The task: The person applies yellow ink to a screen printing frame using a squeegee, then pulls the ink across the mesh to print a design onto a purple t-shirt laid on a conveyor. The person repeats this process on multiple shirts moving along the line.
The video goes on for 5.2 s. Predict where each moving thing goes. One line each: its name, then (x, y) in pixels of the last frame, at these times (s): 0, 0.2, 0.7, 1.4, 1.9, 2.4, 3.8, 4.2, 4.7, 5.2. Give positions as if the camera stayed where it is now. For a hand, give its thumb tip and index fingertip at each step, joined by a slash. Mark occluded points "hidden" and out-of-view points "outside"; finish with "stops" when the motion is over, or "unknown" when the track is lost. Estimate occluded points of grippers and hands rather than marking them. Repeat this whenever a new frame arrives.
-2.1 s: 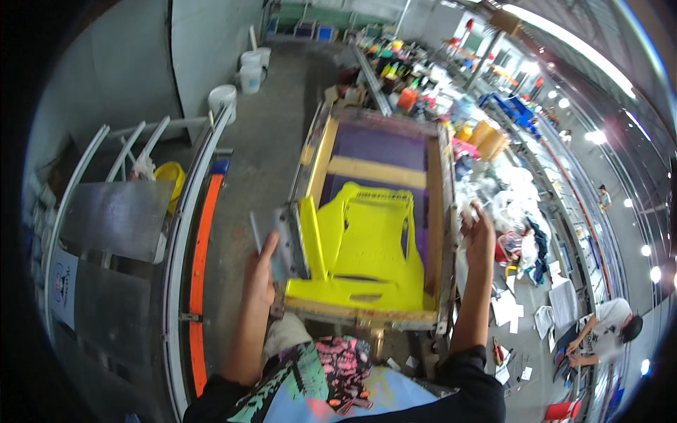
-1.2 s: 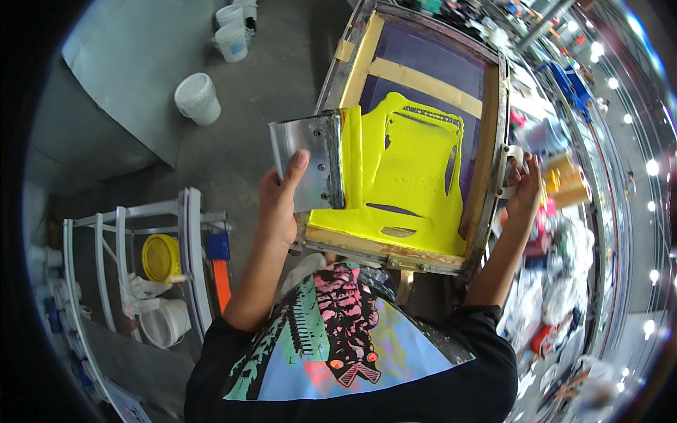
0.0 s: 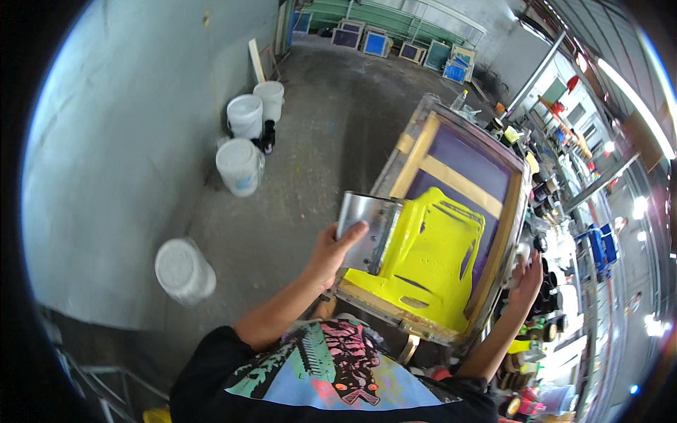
screen printing frame with yellow ink: (442, 222) (391, 154) (345, 82) (362, 48) (390, 35) (448, 49) (552, 121) (568, 143) (573, 167) (581, 202)
metal-handled squeegee: (376, 235) (311, 169) (282, 101) (306, 49) (344, 30) (410, 29) (545, 111) (567, 139) (581, 172) (592, 211)
left hand: (363, 226)/(363, 232) (301, 160)/(304, 166) (272, 93)/(274, 101) (302, 45)/(298, 47) (343, 31)/(337, 27) (410, 21)/(408, 26) (546, 104)/(547, 111) (569, 134)/(569, 140) (585, 172)/(582, 175) (597, 211)/(591, 215)
right hand: (538, 256)/(533, 250) (491, 167)/(485, 168) (414, 70)/(409, 73) (403, 41)/(399, 41) (417, 34)/(416, 37) (467, 53)/(466, 56) (554, 121)/(555, 125) (568, 144)/(568, 146) (552, 150)/(552, 154) (559, 175)/(557, 178)

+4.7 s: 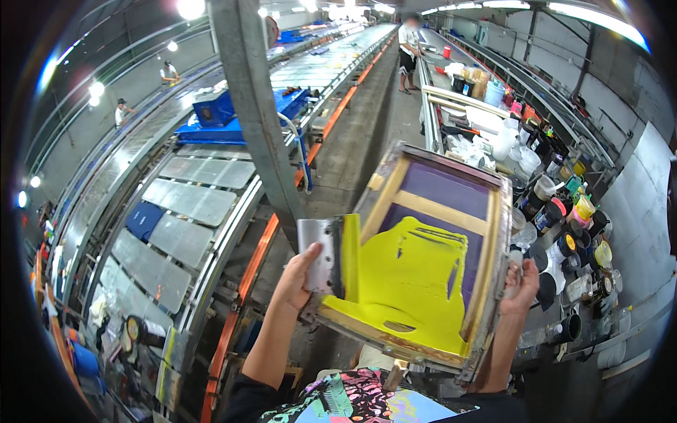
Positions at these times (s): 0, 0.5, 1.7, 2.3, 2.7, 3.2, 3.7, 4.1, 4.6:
screen printing frame with yellow ink: (421, 254) (435, 181) (409, 78) (392, 58) (399, 53) (375, 45) (374, 37) (384, 38) (382, 31)
metal-handled squeegee: (328, 256) (376, 164) (372, 78) (362, 64) (372, 55) (347, 53) (344, 44) (357, 42) (352, 36)
left hand: (314, 246)/(325, 250) (365, 152)/(373, 164) (366, 72)/(371, 79) (357, 60)/(359, 65) (368, 51)/(369, 56) (343, 49)/(341, 54) (342, 39)/(340, 44) (356, 37)/(351, 41) (351, 32)/(347, 35)
right hand: (534, 261)/(525, 261) (531, 210)/(523, 214) (465, 85)/(463, 89) (433, 59)/(431, 61) (436, 56)/(433, 58) (396, 40)/(395, 42) (394, 33)/(393, 35) (401, 33)/(399, 34) (399, 25)/(398, 27)

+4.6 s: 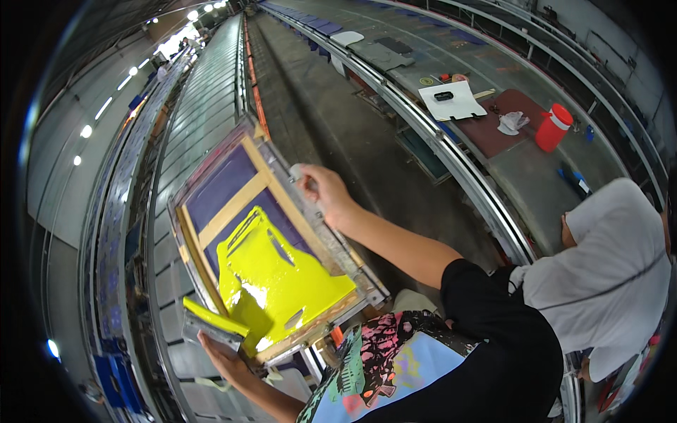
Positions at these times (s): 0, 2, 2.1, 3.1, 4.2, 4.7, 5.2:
screen printing frame with yellow ink: (267, 243) (388, 41) (386, 32) (482, 78) stops
metal-handled squeegee: (214, 325) (348, 35) (348, 26) (451, 64) (471, 82) (477, 96) (479, 88)
left hand: (202, 339)/(202, 329) (344, 31)/(347, 38) (344, 25)/(347, 32) (450, 74)/(445, 66) (467, 81)/(470, 81) (471, 92)/(480, 94) (472, 88)/(480, 89)
right hand: (304, 167)/(306, 182) (437, 53)/(438, 54) (435, 47)/(436, 48) (519, 94)/(519, 96) stops

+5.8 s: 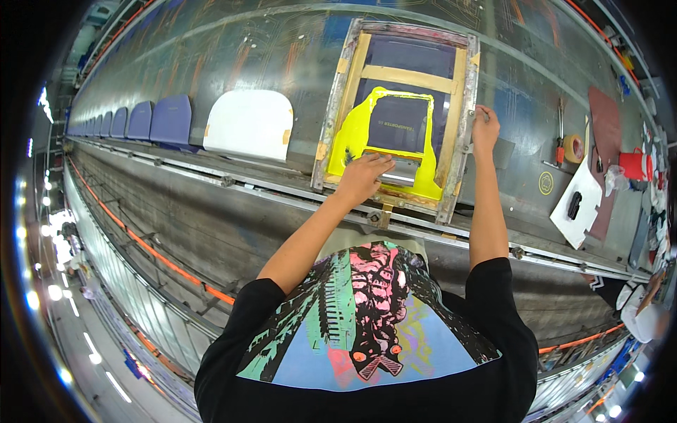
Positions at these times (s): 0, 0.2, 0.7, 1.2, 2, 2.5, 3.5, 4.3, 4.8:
screen printing frame with yellow ink: (400, 116) (351, 93) (411, 172) (254, 207) (293, 7) outside (350, 2) (329, 8) (407, 28)
metal-handled squeegee: (391, 167) (334, 138) (376, 239) (217, 287) (256, 48) outside (330, 23) (306, 50) (388, 86)
left hand: (375, 176)/(392, 161) (322, 157)/(336, 139) (360, 242)/(378, 234) (207, 298)/(206, 279) (250, 57)/(264, 41) outside (315, 29)/(331, 17) (286, 63)/(307, 43) (368, 94)/(392, 78)
right hand: (479, 109)/(477, 107) (440, 84)/(438, 82) (490, 182)/(489, 178) (385, 229)/(385, 215) outside outside outside (421, 1)/(421, 2) (486, 39)/(484, 40)

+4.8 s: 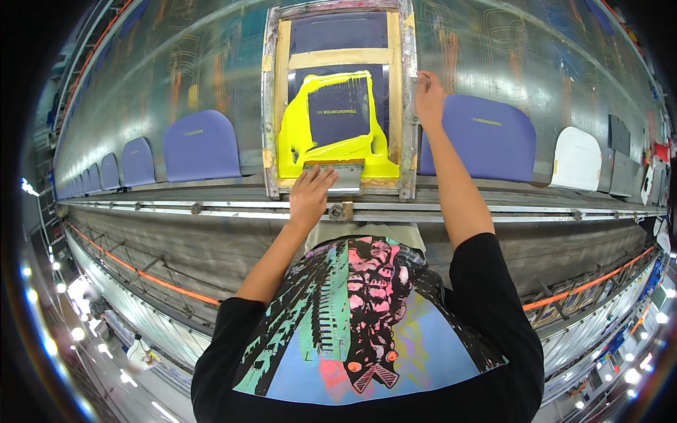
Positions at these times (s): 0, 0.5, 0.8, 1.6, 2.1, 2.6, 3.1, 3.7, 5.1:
screen printing frame with yellow ink: (338, 97) (315, 86) (306, 76) (397, 91) (340, 93) (346, 100) (337, 102) (344, 95) (337, 91)
metal-handled squeegee: (334, 177) (316, 86) (298, 116) (402, 175) (341, 170) (342, 177) (336, 132) (345, 114) (336, 177)
left hand: (322, 189)/(335, 171) (299, 95)/(312, 86) (286, 120)/(298, 108) (379, 196)/(401, 172) (326, 195)/(342, 168) (327, 186)/(344, 168) (319, 143)/(336, 129) (325, 123)/(342, 111) (319, 187)/(337, 167)
right hand: (421, 76)/(420, 74) (396, 64)/(396, 63) (402, 50)/(402, 50) (507, 71)/(504, 69) (454, 70)/(452, 69) (445, 74)/(443, 72) (439, 78)/(437, 76) (443, 72)/(441, 71) (440, 62)/(438, 60)

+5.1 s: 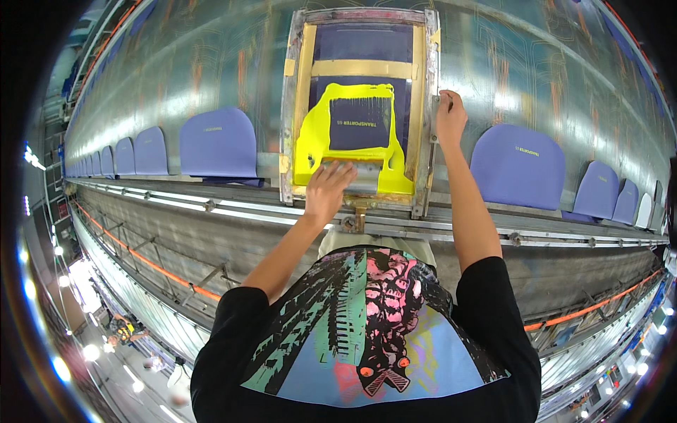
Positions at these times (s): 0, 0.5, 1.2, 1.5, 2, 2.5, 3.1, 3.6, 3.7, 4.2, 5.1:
screen printing frame with yellow ink: (361, 109) (364, 112) (359, 110) (352, 97) (310, 97) (318, 93) (328, 97) (352, 105) (347, 85) (341, 126) (344, 121)
metal-handled squeegee: (352, 176) (363, 136) (358, 144) (338, 166) (299, 158) (306, 149) (318, 148) (349, 141) (336, 129) (333, 186) (342, 119)
left hand: (338, 182)/(354, 168) (348, 141)/(364, 131) (339, 148)/(352, 139) (321, 178)/(338, 157) (287, 175)/(300, 155) (292, 157)/(307, 145) (305, 143)/(318, 139) (325, 133)/(341, 127) (326, 146)/(339, 139) (320, 196)/(330, 181) (324, 125)/(338, 117)
right hand: (444, 94)/(442, 93) (450, 100)/(448, 99) (434, 91)/(433, 90) (451, 69)/(448, 68) (400, 76)/(400, 75) (414, 73)/(412, 73) (424, 82)/(423, 82) (445, 83)/(443, 81) (445, 79)/(444, 79) (427, 113)/(426, 111) (428, 111)/(427, 111)

